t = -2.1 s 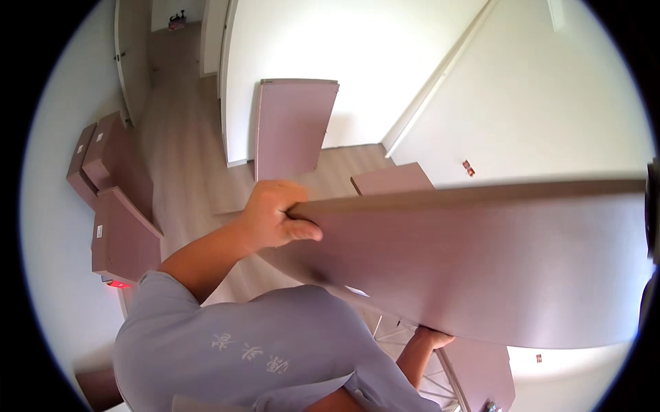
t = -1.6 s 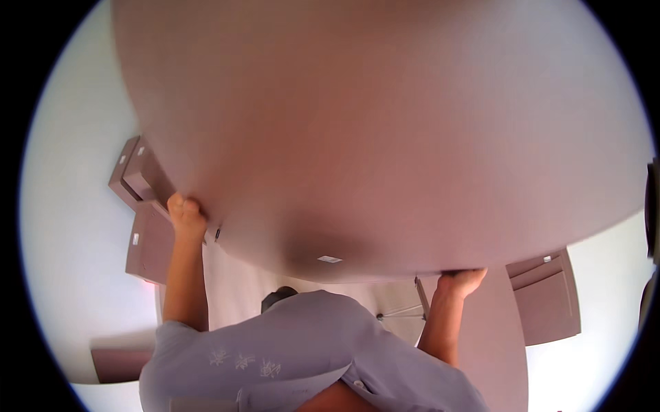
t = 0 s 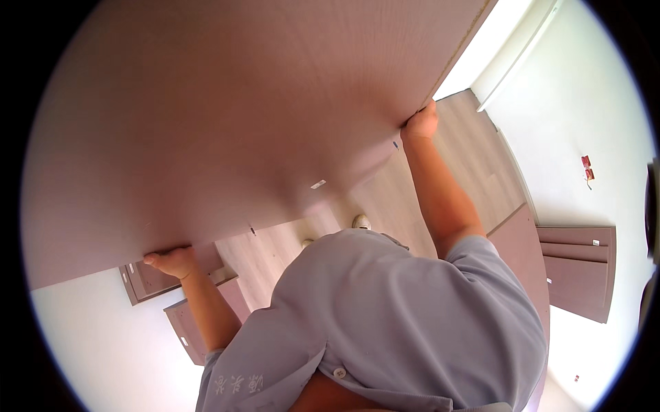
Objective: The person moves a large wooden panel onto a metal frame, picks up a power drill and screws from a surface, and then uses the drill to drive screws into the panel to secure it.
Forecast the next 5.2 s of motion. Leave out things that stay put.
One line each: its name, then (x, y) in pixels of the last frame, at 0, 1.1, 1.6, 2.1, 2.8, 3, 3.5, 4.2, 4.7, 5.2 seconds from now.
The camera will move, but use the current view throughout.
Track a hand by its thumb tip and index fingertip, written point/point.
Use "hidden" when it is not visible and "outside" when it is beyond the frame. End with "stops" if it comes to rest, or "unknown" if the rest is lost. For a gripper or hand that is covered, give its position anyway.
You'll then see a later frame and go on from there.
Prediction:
large brown wooden panel: (247, 124) (287, 21) outside outside outside (339, 7) stops
left hand: (142, 262)/(140, 224) (194, 122)/(194, 119) (216, 92)/(200, 86) (210, 81)/(194, 77) (222, 107)/(212, 102) (253, 196)/(253, 194) (317, 199)/(316, 195) (429, 359)/(436, 359) (479, 384)/(489, 380) (492, 397)/(504, 391)
right hand: (429, 98)/(414, 92) (430, 44)/(420, 49) (408, 35)/(410, 26) (399, 30)/(403, 20) (416, 84)/(420, 76) (386, 253)/(388, 249) (363, 344)/(363, 341) (377, 400)/(378, 397) (389, 411)/(386, 408) outside

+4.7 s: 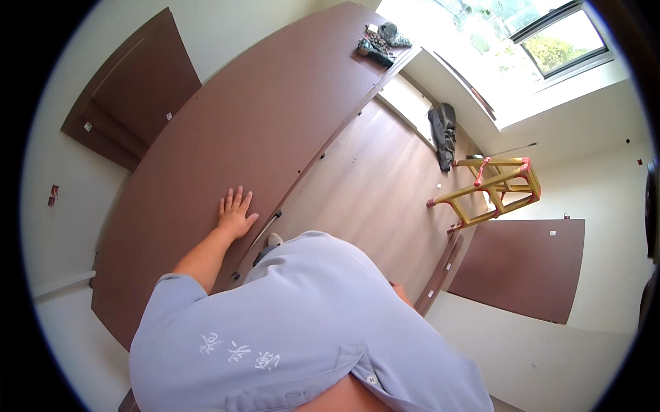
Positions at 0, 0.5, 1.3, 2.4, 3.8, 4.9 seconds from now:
left hand: (256, 215)/(250, 192) (289, 138)/(274, 121) (349, 63)/(330, 55) (349, 83)/(343, 66) (351, 69)/(341, 65) (333, 93)/(337, 90)
right hand: (381, 283)/(381, 282) (400, 173)/(398, 174) (356, 162)/(356, 168) (398, 57)/(397, 53) (372, 38)/(372, 38) (375, 70)/(372, 54)

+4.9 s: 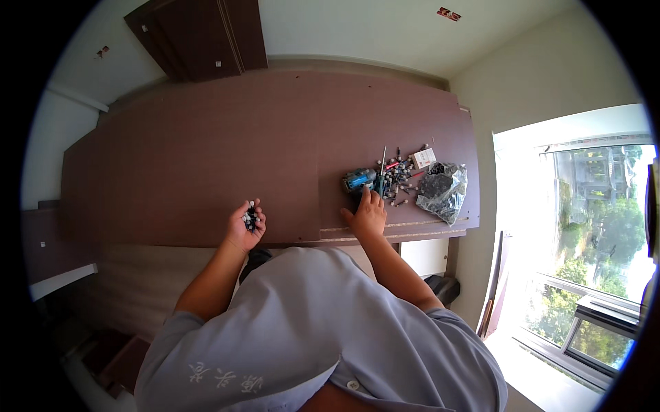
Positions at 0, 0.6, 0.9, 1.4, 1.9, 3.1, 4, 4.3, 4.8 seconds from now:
blue and black cordless drill: (358, 184) (358, 184) (358, 184) (358, 184) (367, 202) (311, 238) (297, 220) (290, 215) (319, 225)
green-handled screwdriver: (379, 179) (383, 183) (396, 186) (412, 183) stops
handful of white-capped screws: (251, 217) (265, 229) (260, 235) (257, 242) (264, 240) (297, 197) (247, 184) (240, 184) (225, 187)
left hand: (248, 200)/(257, 201) (262, 211)/(269, 217) (258, 216)/(265, 223) (254, 221)/(258, 232) (266, 218)/(271, 226) (288, 166)/(297, 179) (253, 189)/(243, 175) (251, 185)/(242, 172) (288, 203)/(287, 200)
right hand: (347, 211)/(368, 188) (374, 194)/(385, 189) (389, 194)/(397, 191) (366, 199)/(384, 186) (364, 222)/(377, 197) (339, 237)/(327, 211) (333, 234)/(328, 206) (328, 228)/(320, 200) (349, 235)/(341, 212)

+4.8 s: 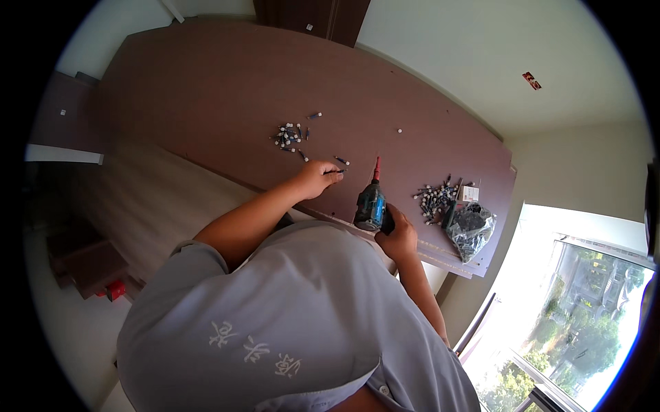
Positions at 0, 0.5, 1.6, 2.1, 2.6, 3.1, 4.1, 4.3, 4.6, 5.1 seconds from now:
blue and black cordless drill: (371, 208) (410, 240) (408, 227) (382, 236) (362, 241) (367, 239) (343, 197) (378, 184) (422, 126) (420, 59)
blue connector screw: (334, 171) (342, 185) (366, 196) (338, 210) (339, 217) (343, 218) (332, 212) (330, 211) hidden hidden
blue connector screw: hidden hidden hidden (306, 158) (262, 149) (265, 152) (308, 162) (339, 146) (390, 103) (393, 71)
blue connector screw: (342, 161) (342, 161) (342, 161) (342, 161) (342, 161) (342, 161) (342, 161) (342, 161) (303, 159) (242, 159)
left hand: (341, 178)/(340, 175) (346, 194)/(348, 188) (356, 209)/(368, 195) (306, 162)/(307, 156) (255, 139)/(256, 141) (258, 143)/(260, 144) (300, 153)/(307, 157) (329, 161)/(331, 154) (352, 170)/(356, 163) (244, 150)/(245, 148)
right hand: (383, 232)/(386, 208) (391, 261)/(393, 243) (393, 250)/(392, 230) (373, 258)/(374, 244) (360, 261)/(369, 258) (358, 260)/(371, 259) (324, 223)/(332, 203) (361, 204)/(367, 192) (405, 138)/(409, 136) (422, 77)/(424, 75)

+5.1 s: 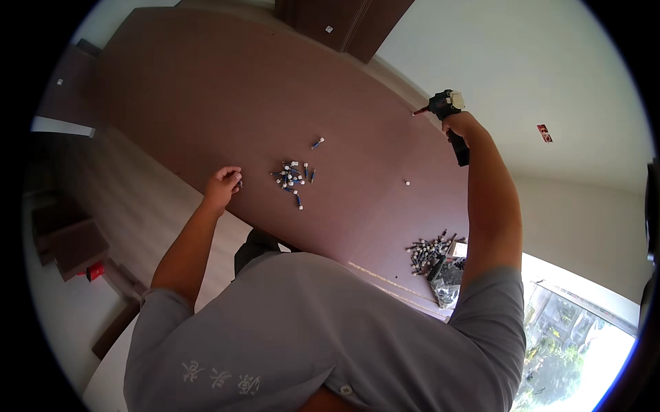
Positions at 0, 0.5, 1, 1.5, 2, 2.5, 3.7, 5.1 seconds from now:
blue and black cordless drill: (447, 108) (446, 105) (447, 110) (317, 168) (258, 146) (282, 94) (303, 8) (238, 229)
blue connector screw: (239, 183) (241, 172) (241, 170) (261, 142) (230, 122) (249, 78) (279, 30) hidden
left hand: (242, 175)/(243, 171) (235, 167)/(236, 168) (238, 167)/(239, 163) (254, 138)/(258, 136) (225, 119)/(228, 118) (205, 110)/(207, 119) (190, 103)/(188, 117) (226, 141)/(228, 140)
right hand: (444, 129)/(446, 127) (444, 128)/(446, 125) (444, 136)/(443, 133) (303, 196)/(304, 180) (240, 174)/(248, 158) (265, 111)/(272, 107) (301, 25)/(307, 26) (214, 238)/(224, 228)

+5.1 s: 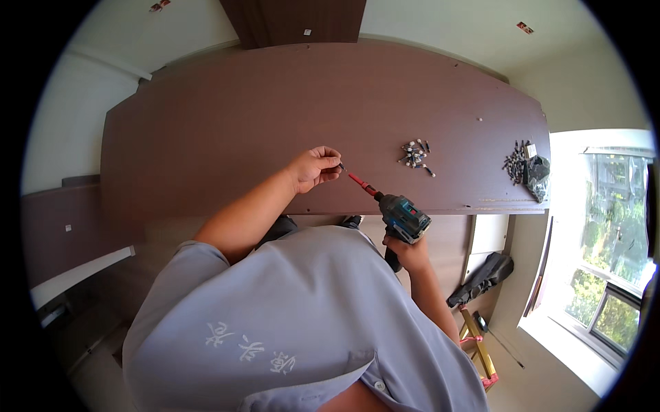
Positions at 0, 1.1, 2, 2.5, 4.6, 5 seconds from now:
blue and black cordless drill: (403, 219) (344, 222) (319, 209) (325, 222) (405, 226) (445, 194)
blue connector screw: (341, 167) (296, 206) (284, 218) (278, 225) hidden hidden
blue connector screw: hidden hidden hidden hidden (322, 138) (382, 161)
left hand: (337, 158)/(338, 157) (239, 160)/(243, 172) (237, 158)/(242, 166) (239, 172)/(238, 168) (317, 140)/(321, 130) (381, 160)/(386, 152)
right hand: (386, 240)/(388, 227) (341, 246)/(353, 244) (337, 227)/(341, 220) (352, 232)/(349, 223) (385, 246)/(387, 229) (436, 217)/(433, 200)

